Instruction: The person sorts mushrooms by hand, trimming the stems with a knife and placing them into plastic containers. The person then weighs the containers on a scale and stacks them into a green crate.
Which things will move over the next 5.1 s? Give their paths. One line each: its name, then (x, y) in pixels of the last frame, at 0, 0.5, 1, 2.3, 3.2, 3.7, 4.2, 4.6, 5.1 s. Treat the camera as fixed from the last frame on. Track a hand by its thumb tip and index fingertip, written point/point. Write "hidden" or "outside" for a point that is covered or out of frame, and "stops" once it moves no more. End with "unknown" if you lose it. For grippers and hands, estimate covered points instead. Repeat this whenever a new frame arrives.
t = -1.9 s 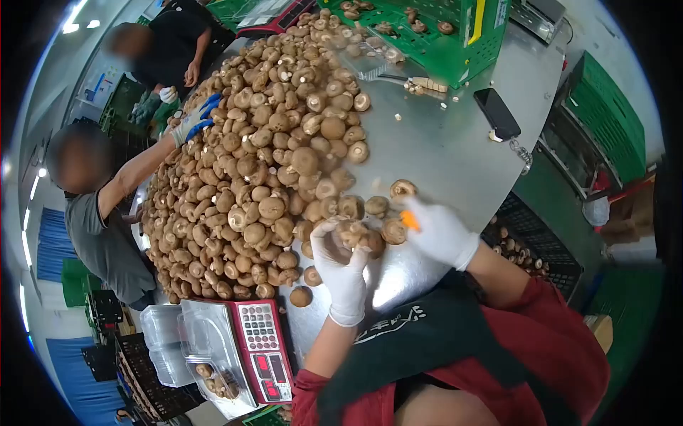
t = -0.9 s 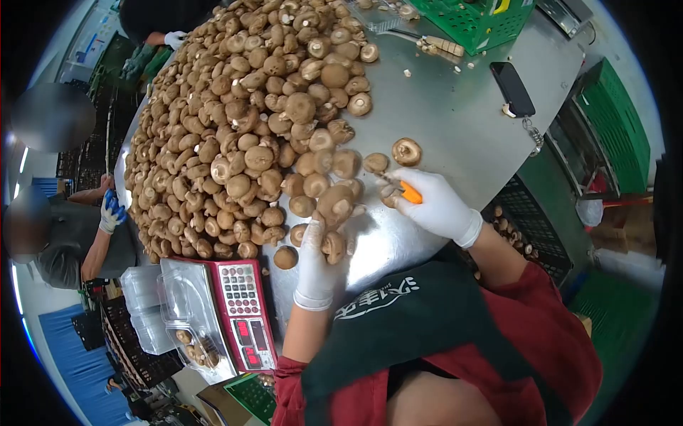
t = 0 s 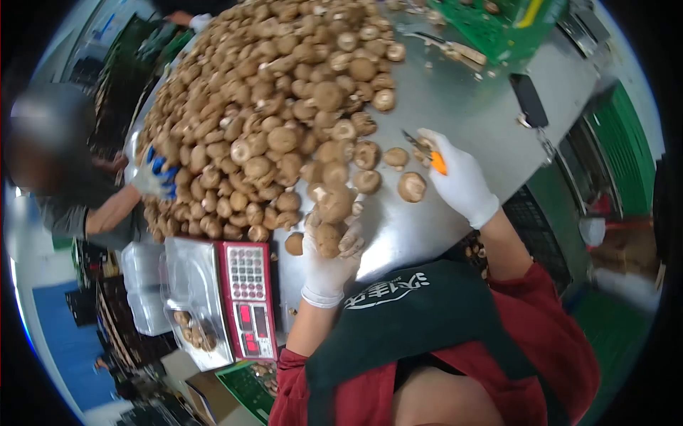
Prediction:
orange utility knife: (437, 161) (462, 136) (458, 148) (419, 132) (538, 192) (484, 165) (473, 163) (469, 163) (399, 187)
handful of brown mushrooms: (332, 220) (180, 320) (183, 318) stops
pair of brown mushrooms: hidden hidden hidden hidden hidden hidden (310, 177) (308, 189) (335, 189)
left hand: (315, 209)/(348, 198) (198, 316)/(157, 319) (174, 318)/(162, 312) (400, 189)/(364, 147) (383, 79)/(380, 51) (367, 126)/(356, 99) (270, 173)/(306, 149) (274, 183)/(310, 163) (290, 194)/(323, 168)
right hand: (434, 164)/(426, 131) (454, 140)/(439, 114) (446, 154)/(437, 131) (394, 126)/(377, 133) (531, 176)/(522, 177) (471, 143)/(463, 152) (462, 137)/(453, 146) (454, 138)/(446, 143) (367, 185)/(365, 179)

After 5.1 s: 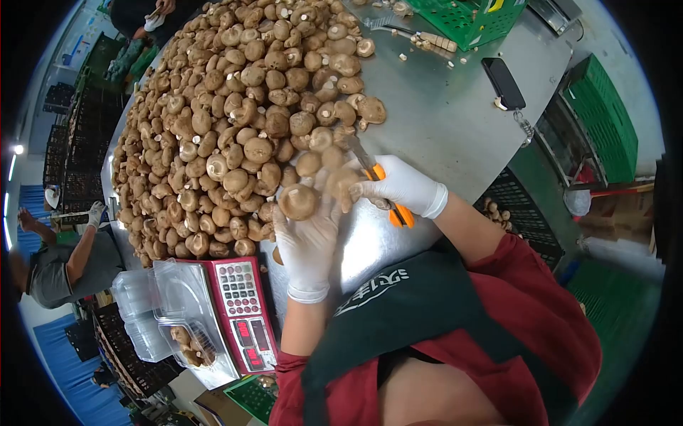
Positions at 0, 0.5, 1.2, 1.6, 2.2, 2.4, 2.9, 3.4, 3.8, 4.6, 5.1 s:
orange utility knife: (382, 186) (387, 203) (405, 192) (409, 113) (380, 97) (368, 111) (405, 92) (428, 128) (414, 153) (420, 174) (428, 170)
pair of brown mushrooms: (318, 196) (344, 202) (165, 354) (176, 336) (170, 338) (170, 338) (170, 338) hidden hidden hidden hidden
brown shiitake mushroom: hidden hidden hidden hidden (345, 100) (328, 118) (365, 187) hidden hidden hidden hidden
brown shiitake mushroom: hidden hidden hidden hidden hidden hidden (376, 112) (388, 127) (360, 165) (362, 182) (372, 199)
left hand: (273, 206)/(303, 175) (359, 214)/(342, 180) (162, 351)/(160, 344) (166, 344)/(157, 336) (326, 184)/(305, 146) (335, 148)/(299, 111) (371, 197)/(363, 171) (395, 186)/(370, 147) (379, 180)/(348, 143) (376, 194)/(355, 161) (354, 203)/(374, 180)
right hand: (350, 187)/(347, 182) (360, 170)/(361, 195) (375, 157)/(364, 169) (390, 115)/(373, 106) (366, 108)/(333, 83) (349, 129)/(312, 87) (392, 97)/(380, 74) (403, 120)/(380, 113) (397, 154)/(382, 123) (408, 171)/(387, 123) (399, 175)/(368, 136)

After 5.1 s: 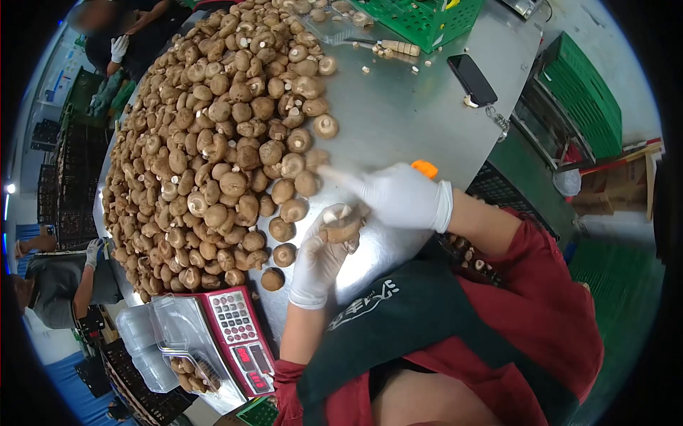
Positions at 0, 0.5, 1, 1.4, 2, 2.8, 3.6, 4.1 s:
orange utility knife: (395, 186) (345, 89) (375, 117) (400, 143) (418, 159) (402, 157) (470, 173) (387, 160)
brown shiitake mushroom: (341, 223) (330, 235) (341, 213) (333, 184) (346, 187) (295, 261) (292, 313) (281, 341)
brown shiitake mushroom: hidden hidden (349, 134) (366, 127) (369, 165) (292, 229) (289, 286) (269, 318)
left hand: (322, 230)/(343, 203) (312, 233)/(330, 217) (350, 208)/(350, 195) (346, 182)/(337, 157) (368, 186)/(360, 152) (270, 247)/(287, 223) (270, 287)/(290, 267) (249, 324)/(267, 301)
right hand: (367, 195)/(330, 161) (353, 93)/(330, 84) (366, 137)/(332, 119) (376, 126)/(358, 122) (389, 155)/(375, 154) (394, 171)/(380, 149) (453, 192)/(436, 166) (351, 152)/(347, 153)

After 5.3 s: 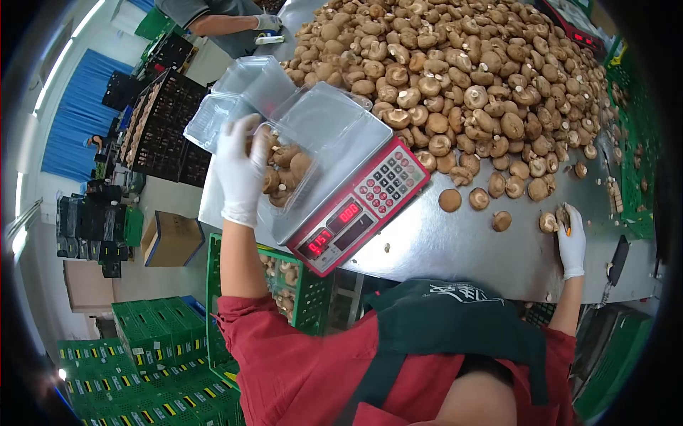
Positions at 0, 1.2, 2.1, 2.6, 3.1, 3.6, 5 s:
orange utility knife: (567, 226) (596, 226) (549, 164) (580, 202) (601, 251) (597, 257) (590, 256)
left hand: (267, 132)/(260, 121) (527, 172)/(542, 138) (518, 188)/(531, 162) (517, 204)/(523, 169) (525, 189)/(539, 150) (567, 227)/(586, 193) (580, 174)/(588, 148)
right hand: (564, 226)/(567, 205) (594, 215)/(594, 200) (551, 168)/(547, 151) (580, 205)/(579, 189) (600, 243)/(598, 224) (596, 244)/(595, 233) (589, 245)/(589, 235)

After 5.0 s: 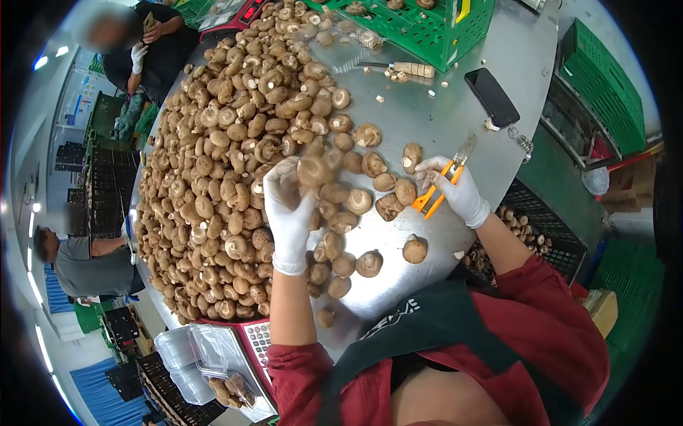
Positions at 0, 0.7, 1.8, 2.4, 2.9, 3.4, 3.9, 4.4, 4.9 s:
orange utility knife: (445, 181) (445, 179) (441, 180) (380, 167) (357, 141) (273, 187) (301, 216) (275, 191) (323, 212)
brown shiitake mushroom: (314, 170) (292, 179) (310, 219) (344, 286) (345, 285) (367, 303) (361, 310) stops
left hand: (319, 190)/(292, 163) (269, 185)/(289, 170) (298, 202)/(304, 168) (356, 282)/(348, 257) (354, 281)/(350, 262) (369, 300)/(360, 284) (363, 305)/(359, 293) (365, 309)/(359, 298) (366, 308)/(362, 298)
right hand: (431, 176)/(418, 171) (431, 176)/(418, 171) (418, 186)/(404, 174) (375, 185)/(369, 172) (360, 156)/(345, 139) (283, 188)/(257, 185) (304, 213)/(279, 210) (277, 212)/(270, 189) (278, 205)/(301, 207)

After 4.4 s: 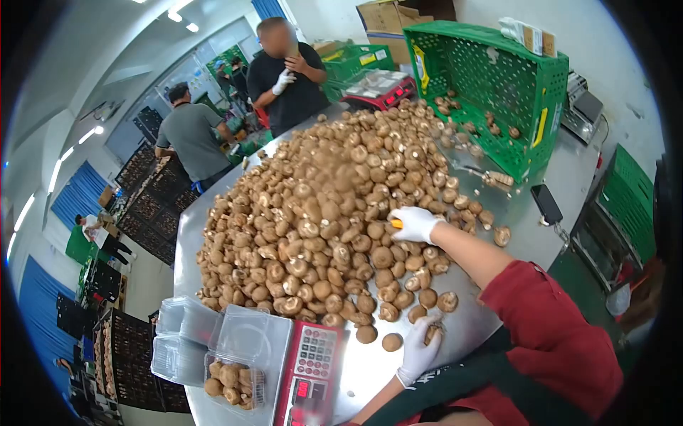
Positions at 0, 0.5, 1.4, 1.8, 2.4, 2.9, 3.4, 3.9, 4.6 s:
orange utility knife: (397, 223) (447, 230) (466, 238) (481, 249) (491, 251) (469, 273) (452, 283) (438, 294) (461, 259)
brown shiitake mushroom: (432, 332) (434, 334) (435, 333) (437, 327) (428, 302) (430, 308) (411, 312) (308, 364) (191, 394)
brown shiitake mushroom: hidden hidden (448, 236) (464, 253) (429, 275) (430, 280) (427, 297) (409, 313) (194, 381)
left hand: (438, 331)/(439, 317) (438, 332)/(440, 319) (441, 330)/(444, 318) (447, 325)/(445, 304) (410, 278)/(430, 274) (415, 286)/(432, 280) (435, 310)/(414, 289) (414, 328)/(397, 302) (202, 387)/(185, 379)
right hand: (393, 237)/(392, 222) (422, 215)/(430, 226) (457, 247)/(447, 213) (466, 265)/(466, 239) (470, 260)/(464, 242) (453, 283)/(447, 263) (437, 293)/(429, 277) (422, 302)/(411, 291) (453, 263)/(449, 251)

